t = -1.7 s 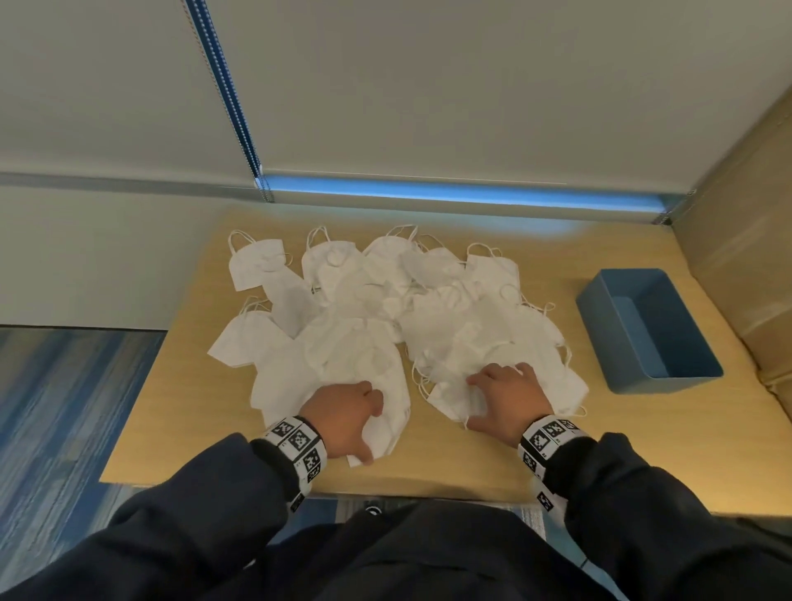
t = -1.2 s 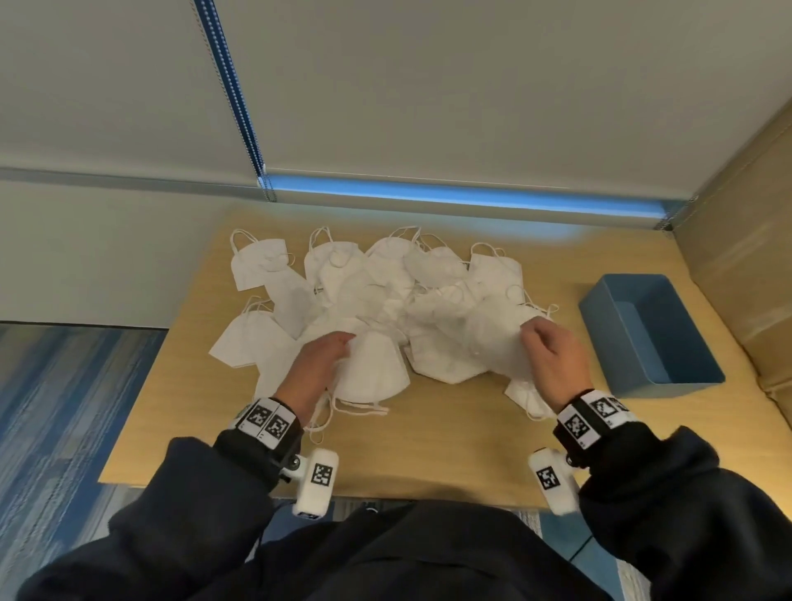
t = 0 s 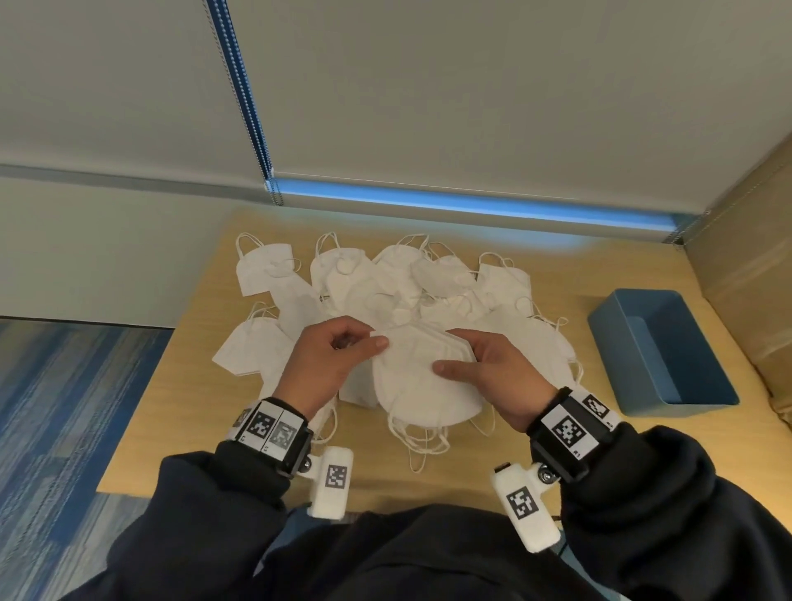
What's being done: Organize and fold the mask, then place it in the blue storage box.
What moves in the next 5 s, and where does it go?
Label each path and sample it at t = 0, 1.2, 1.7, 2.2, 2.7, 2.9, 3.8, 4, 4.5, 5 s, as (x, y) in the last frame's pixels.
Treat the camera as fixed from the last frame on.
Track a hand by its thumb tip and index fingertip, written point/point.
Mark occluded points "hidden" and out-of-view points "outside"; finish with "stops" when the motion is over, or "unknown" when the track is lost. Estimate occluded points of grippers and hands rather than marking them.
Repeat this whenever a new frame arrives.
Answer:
white folded mask: (423, 375) (459, 365) (584, 302) (661, 326) (643, 324) (630, 322) (635, 315) stops
white folded mask: hidden hidden hidden hidden hidden hidden hidden (552, 398) (563, 388) (545, 324)
left hand: (385, 336)/(377, 340) (433, 351)/(442, 331) (558, 277)/(569, 274) (639, 294)/(646, 297) (643, 301)/(641, 300) (621, 307)/(623, 296) (575, 350)/(564, 333) (520, 424)/(517, 358) (481, 327)/(478, 324) (452, 322)/(439, 298)
right hand: (436, 366)/(424, 343) (521, 334)/(530, 354) (730, 313)/(757, 325) (720, 336)/(728, 345) (688, 311)/(690, 306) (691, 313)/(689, 309) (619, 361)/(604, 356) (589, 403)/(572, 368) (584, 394)/(574, 351) (572, 337)/(573, 293)

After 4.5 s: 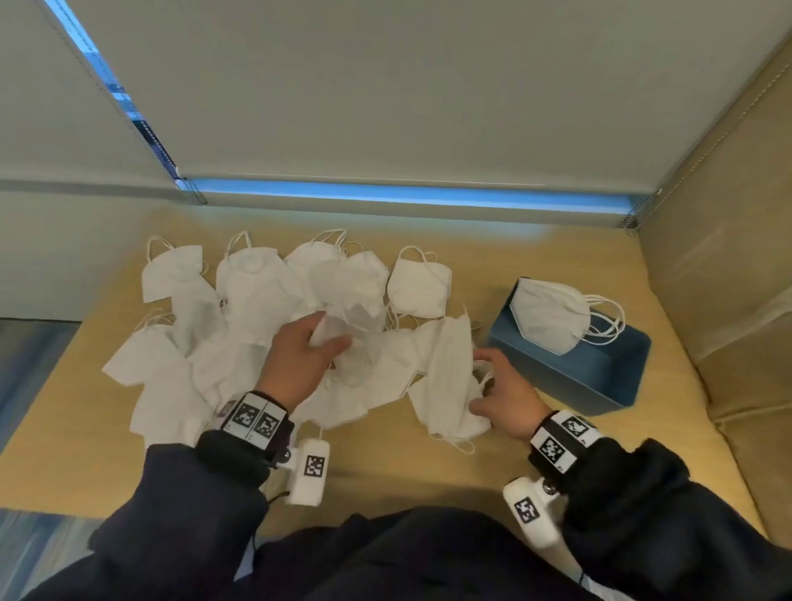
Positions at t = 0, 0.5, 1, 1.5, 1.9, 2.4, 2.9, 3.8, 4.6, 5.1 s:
white folded mask: (448, 399) (389, 336) (282, 357) (269, 352) (303, 341) (307, 378) (341, 369) (557, 320) (547, 313) (547, 313)
white folded mask: hidden hidden (394, 372) (388, 376) (356, 347) hidden hidden hidden hidden hidden
white folded mask: hidden hidden hidden hidden hidden hidden hidden hidden (442, 337) (425, 347)
left hand: (347, 335)/(347, 332) (302, 333)/(297, 305) (254, 355)/(264, 344) (253, 376)/(266, 364) (278, 350)/(284, 337) (279, 370)/(296, 318) (307, 345)/(327, 316) (526, 300)/(551, 296) (326, 342)/(334, 341) (190, 376)/(186, 364)
right hand: (472, 405)/(468, 357) (421, 350)/(427, 299) (403, 369)/(429, 361) (392, 375)/(410, 361) (346, 359)/(357, 326) (315, 356)/(320, 339) (394, 354)/(403, 364) (613, 324)/(616, 320) (438, 374)/(436, 343) (421, 370)/(450, 319)

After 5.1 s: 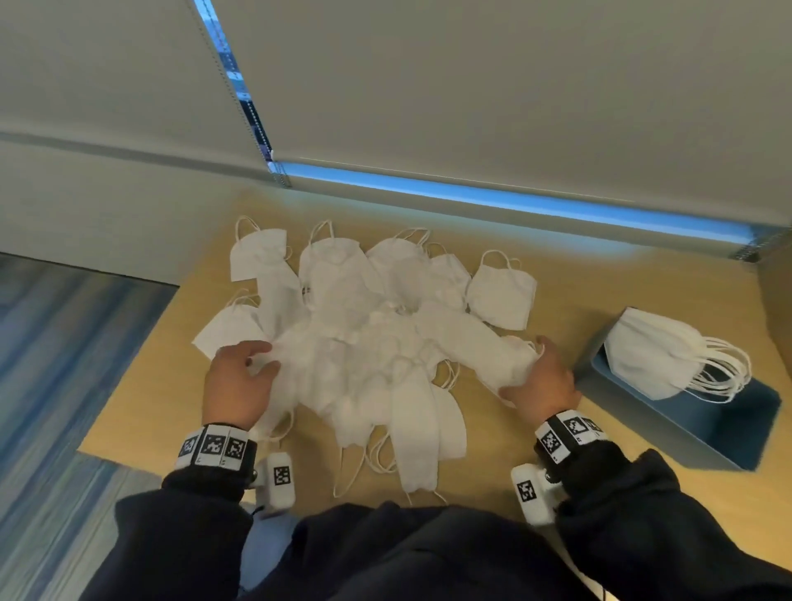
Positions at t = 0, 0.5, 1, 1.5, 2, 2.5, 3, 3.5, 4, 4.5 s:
white folded mask: (507, 366) (527, 361) (440, 320) (359, 335) (305, 368) (335, 370) (390, 365) (555, 380) (689, 348) (664, 360)
white folded mask: (229, 330) (229, 330) (230, 334) (226, 316) (341, 357) hidden hidden hidden hidden hidden
left hand: (276, 363)/(273, 350) (287, 377)/(264, 334) (252, 316)/(259, 304) (199, 324)/(197, 313) (299, 344)/(302, 325) (325, 354)/(344, 329) (364, 349)/(387, 340) (530, 348)/(539, 343) (663, 300)/(669, 299) (626, 328)/(652, 316)
right hand: (500, 389)/(536, 340) (548, 347)/(564, 328) (458, 348)/(468, 322) (361, 357)/(372, 332) (309, 381)/(329, 352) (353, 367)/(377, 367) (455, 354)/(453, 371) (599, 391)/(593, 382) (783, 357)/outside (725, 377)/(737, 373)

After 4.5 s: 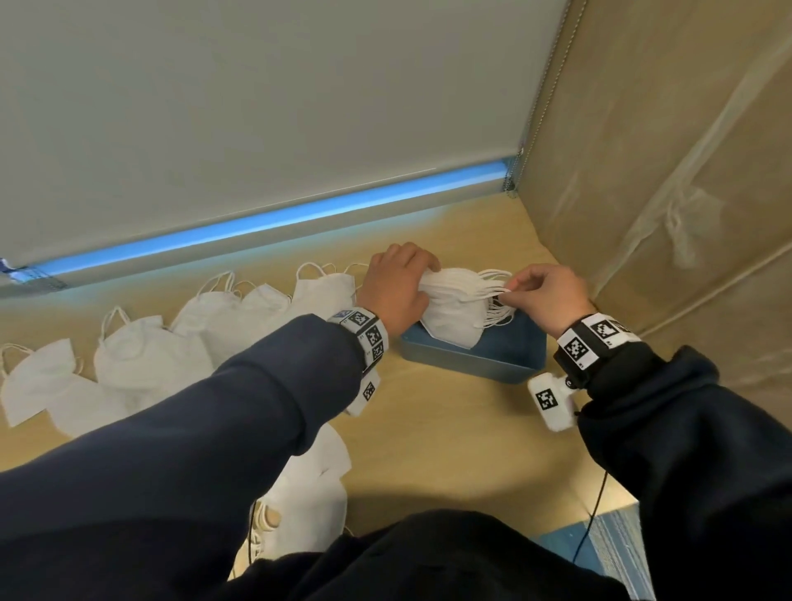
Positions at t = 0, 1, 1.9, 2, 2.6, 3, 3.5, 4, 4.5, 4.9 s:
white folded mask: hidden (89, 548) (53, 550) (27, 558) (15, 529) (29, 539) (73, 513) (195, 417) (411, 284) (452, 310)
white folded mask: hidden hidden (121, 441) (117, 453) (59, 504) hidden hidden hidden hidden hidden
left hand: (418, 292)/(433, 272) (71, 523)/(63, 511) (44, 562)/(32, 530) (7, 566)/(10, 539) (9, 482)/(14, 473) (19, 509)/(22, 476) (54, 491)/(61, 458) (155, 396)/(172, 371) (368, 263)/(385, 249) (420, 303)/(438, 291)
right hand: (500, 299)/(506, 292) (144, 506)/(140, 495) (124, 462)/(125, 416) (124, 470)/(119, 417) (64, 471)/(36, 470) (112, 437)/(109, 473) (157, 444)/(142, 471) (296, 379)/(294, 373) (501, 273)/(504, 267) (506, 314)/(507, 309)

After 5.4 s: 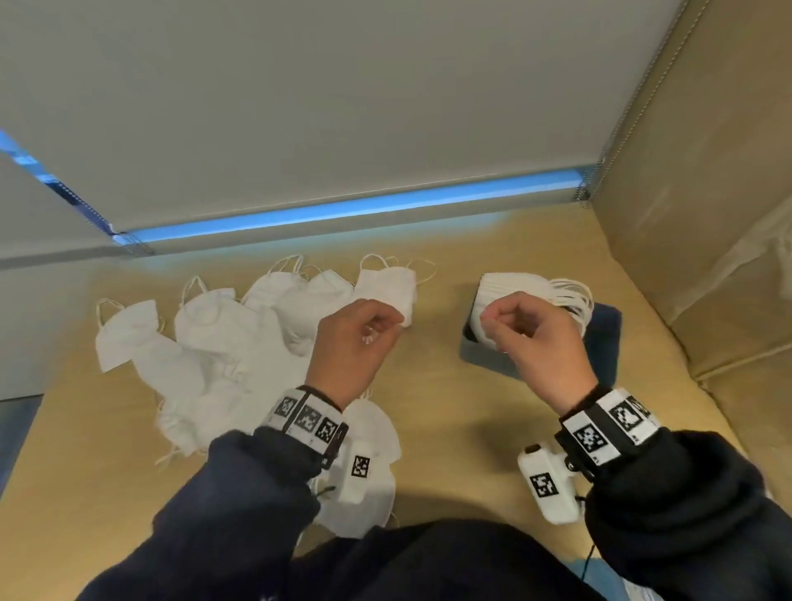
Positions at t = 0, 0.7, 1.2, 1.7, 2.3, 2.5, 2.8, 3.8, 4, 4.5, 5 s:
white folded mask: hidden hidden (148, 417) (143, 439) (131, 442) (124, 425) (143, 436) (124, 433) (110, 439) (70, 408) (168, 420)
white folded mask: hidden hidden (177, 461) (204, 460) (223, 423) (182, 382) (152, 388) (161, 401) (152, 409) (124, 433) (160, 412)
left hand: (395, 329)/(399, 323) (176, 419)/(153, 401) (140, 443)/(144, 431) (96, 438)/(101, 435) (114, 446)/(92, 423) (93, 430)/(70, 403) (117, 436)/(100, 431) (89, 441)/(68, 437) (70, 450)/(49, 443) (26, 411)/outside (146, 410)/(86, 360)
right hand: (488, 325)/(486, 323) (219, 439)/(216, 416) (225, 429)/(254, 382) (188, 444)/(226, 431) (233, 399)/(239, 386) (220, 390)/(204, 377) (206, 393)/(177, 389) (178, 401)/(187, 385) (185, 408)/(176, 387) (176, 417)/(133, 418) (171, 408)/(220, 348)

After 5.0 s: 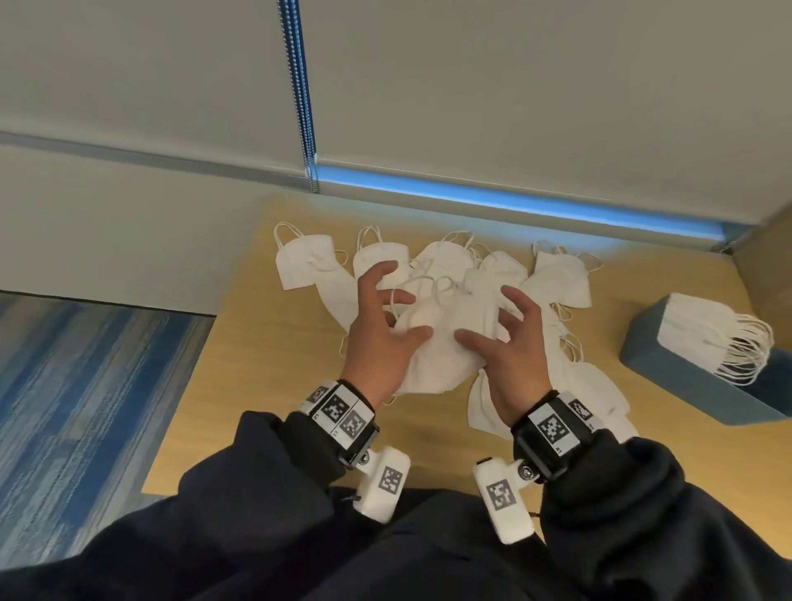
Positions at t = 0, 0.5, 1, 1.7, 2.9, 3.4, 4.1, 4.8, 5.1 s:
white folded mask: (438, 343) (483, 349) (564, 378) (749, 332) (698, 333) stops
white folded mask: hidden hidden hidden hidden hidden (420, 355) (382, 359) (319, 341) (313, 312)
white folded mask: hidden hidden hidden hidden hidden hidden (440, 300) (426, 279) (441, 325)
left hand: (429, 328)/(398, 269) (451, 328)/(460, 307) (547, 347)/(557, 326) (718, 300)/(706, 298) (508, 335)/(511, 336) (411, 376)/(377, 345) (377, 351)/(373, 333) (313, 345)/(306, 325) (308, 315)/(296, 291)
right hand: (456, 332)/(496, 292) (501, 346)/(495, 333) (598, 358)/(584, 352) outside (641, 357)/(640, 353) (455, 365)/(453, 335) (444, 340)/(440, 330) (445, 296)/(451, 309) (472, 285)/(466, 291)

